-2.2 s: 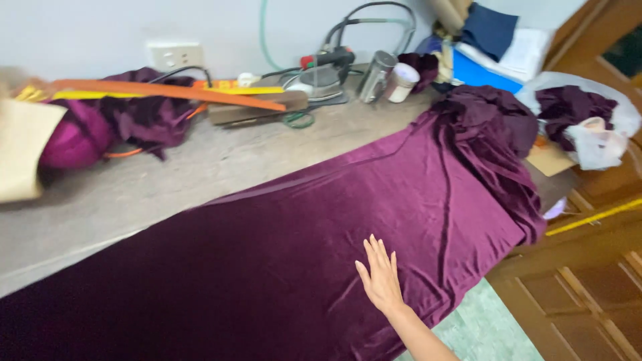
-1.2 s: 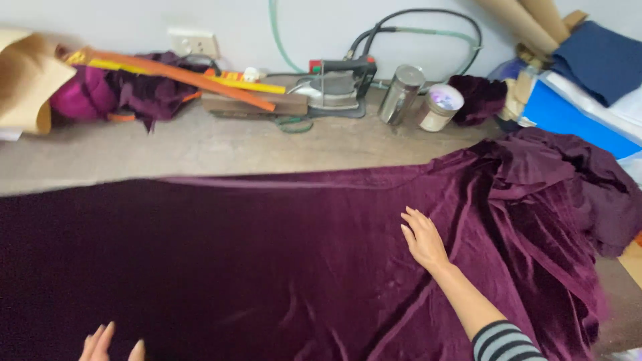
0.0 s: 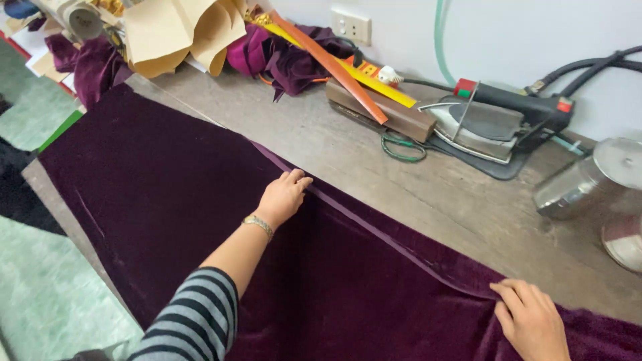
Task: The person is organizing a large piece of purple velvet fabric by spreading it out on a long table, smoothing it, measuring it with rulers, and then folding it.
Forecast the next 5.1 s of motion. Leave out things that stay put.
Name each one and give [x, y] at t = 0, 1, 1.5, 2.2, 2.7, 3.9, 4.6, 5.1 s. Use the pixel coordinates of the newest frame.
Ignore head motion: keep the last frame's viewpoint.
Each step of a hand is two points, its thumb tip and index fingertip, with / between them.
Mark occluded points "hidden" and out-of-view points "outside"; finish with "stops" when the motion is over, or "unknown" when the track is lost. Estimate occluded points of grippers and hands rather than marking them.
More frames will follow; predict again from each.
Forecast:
large purple velvet fabric: [301, 266] [324, 261] [384, 292] [411, 360] outside outside outside outside
left hand: [299, 191]/[310, 178] [329, 177]/[329, 161] [348, 232]/[346, 201] outside outside outside outside outside
right hand: [502, 302]/[493, 287] [518, 281]/[524, 274] [568, 312]/[583, 313] outside outside outside outside unknown

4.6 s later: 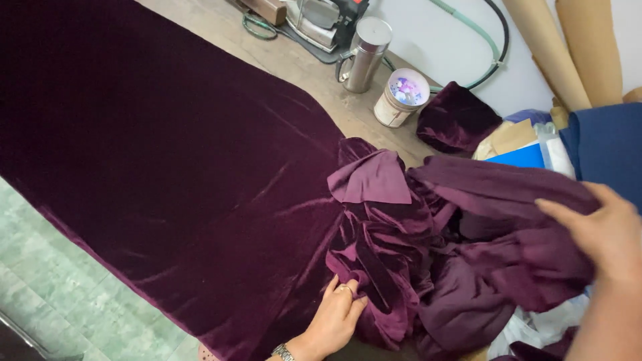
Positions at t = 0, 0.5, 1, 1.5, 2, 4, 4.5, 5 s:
large purple velvet fabric: [206, 186] [209, 188] [218, 185] [216, 195] [234, 197] [191, 191] [211, 187] [219, 189]
left hand: [365, 298]/[356, 304] [366, 299]/[356, 307] [371, 300]/[359, 308] [372, 303]/[372, 269] [382, 265]/[386, 254] unknown

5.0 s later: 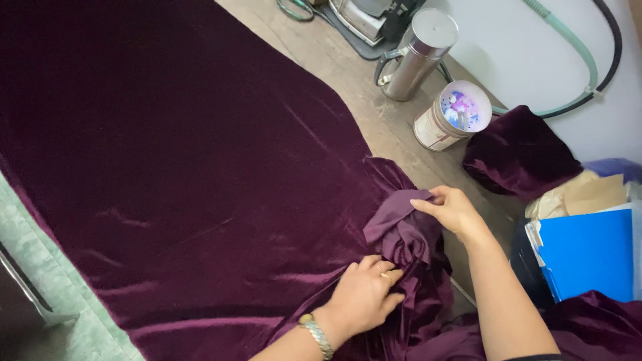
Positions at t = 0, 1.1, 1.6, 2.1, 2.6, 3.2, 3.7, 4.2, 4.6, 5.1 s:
large purple velvet fabric: [211, 186] [226, 148] [219, 150] [225, 149] [224, 155] [227, 156] [235, 167] [240, 180] [229, 185] [225, 185]
left hand: [399, 291]/[398, 273] [371, 210]/[374, 193] [375, 209]/[377, 191] [378, 207]/[382, 192] [380, 208]/[389, 190] [381, 207]/[389, 189] [384, 211]/[392, 192] [410, 302]/[406, 269] [438, 349]/[419, 313] [426, 344]/[416, 305]
right hand: [414, 199]/[428, 196] [395, 189]/[401, 179] [414, 167]/[413, 169] [388, 238]/[389, 223] [470, 197]/[471, 223] [449, 197]/[487, 193] [425, 226]/[425, 221] [404, 271]/[423, 281] [450, 255]/[479, 268] [443, 184]/[440, 174]

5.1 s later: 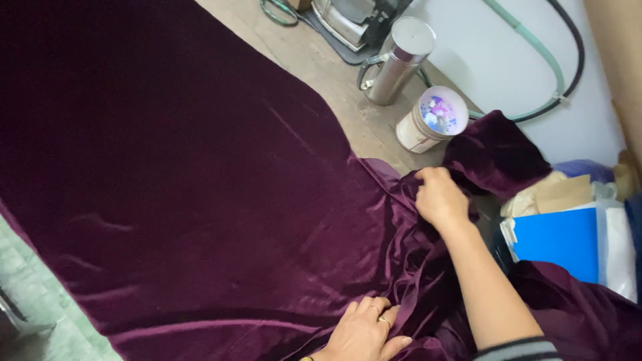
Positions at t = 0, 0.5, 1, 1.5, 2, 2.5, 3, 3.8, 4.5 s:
large purple velvet fabric: [211, 191] [203, 188] [199, 195] [198, 192] [202, 191] [200, 196] [200, 195] [197, 194] [207, 208]
left hand: [409, 343]/[399, 306] [395, 337]/[384, 308] [394, 336]/[384, 309] [395, 342]/[388, 308] [396, 342]/[388, 308] [397, 341]/[388, 307] [396, 343]/[388, 308] [391, 347]/[387, 307] outside
right hand: [424, 188]/[421, 179] [428, 196]/[425, 191] [400, 200]/[412, 197] [427, 177]/[425, 180] [403, 167]/[398, 161] [408, 190]/[406, 184] [396, 167]/[400, 162] [401, 168]/[401, 160] [404, 202]/[425, 191]

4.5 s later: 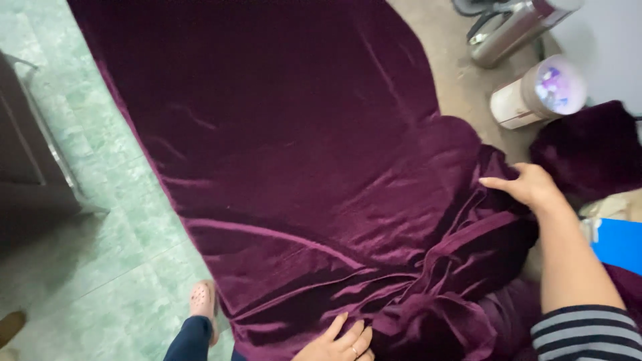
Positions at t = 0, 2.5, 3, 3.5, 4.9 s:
large purple velvet fabric: [291, 135] hidden [297, 118] [301, 96] [301, 96]

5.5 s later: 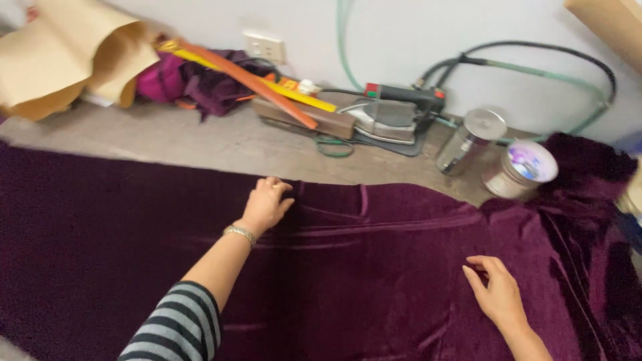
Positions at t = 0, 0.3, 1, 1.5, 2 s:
large purple velvet fabric: [311, 266] [348, 274] [359, 265] [363, 259] [279, 276]
left hand: [291, 202]/[289, 189] [300, 193]/[292, 178] [295, 178]/[287, 178] [292, 182]/[286, 163] [200, 264]/[189, 241]
right hand: [466, 271]/[467, 263] [481, 301]/[493, 286] [473, 302]/[487, 288] [510, 270]/[512, 262] [415, 216]/[418, 203]

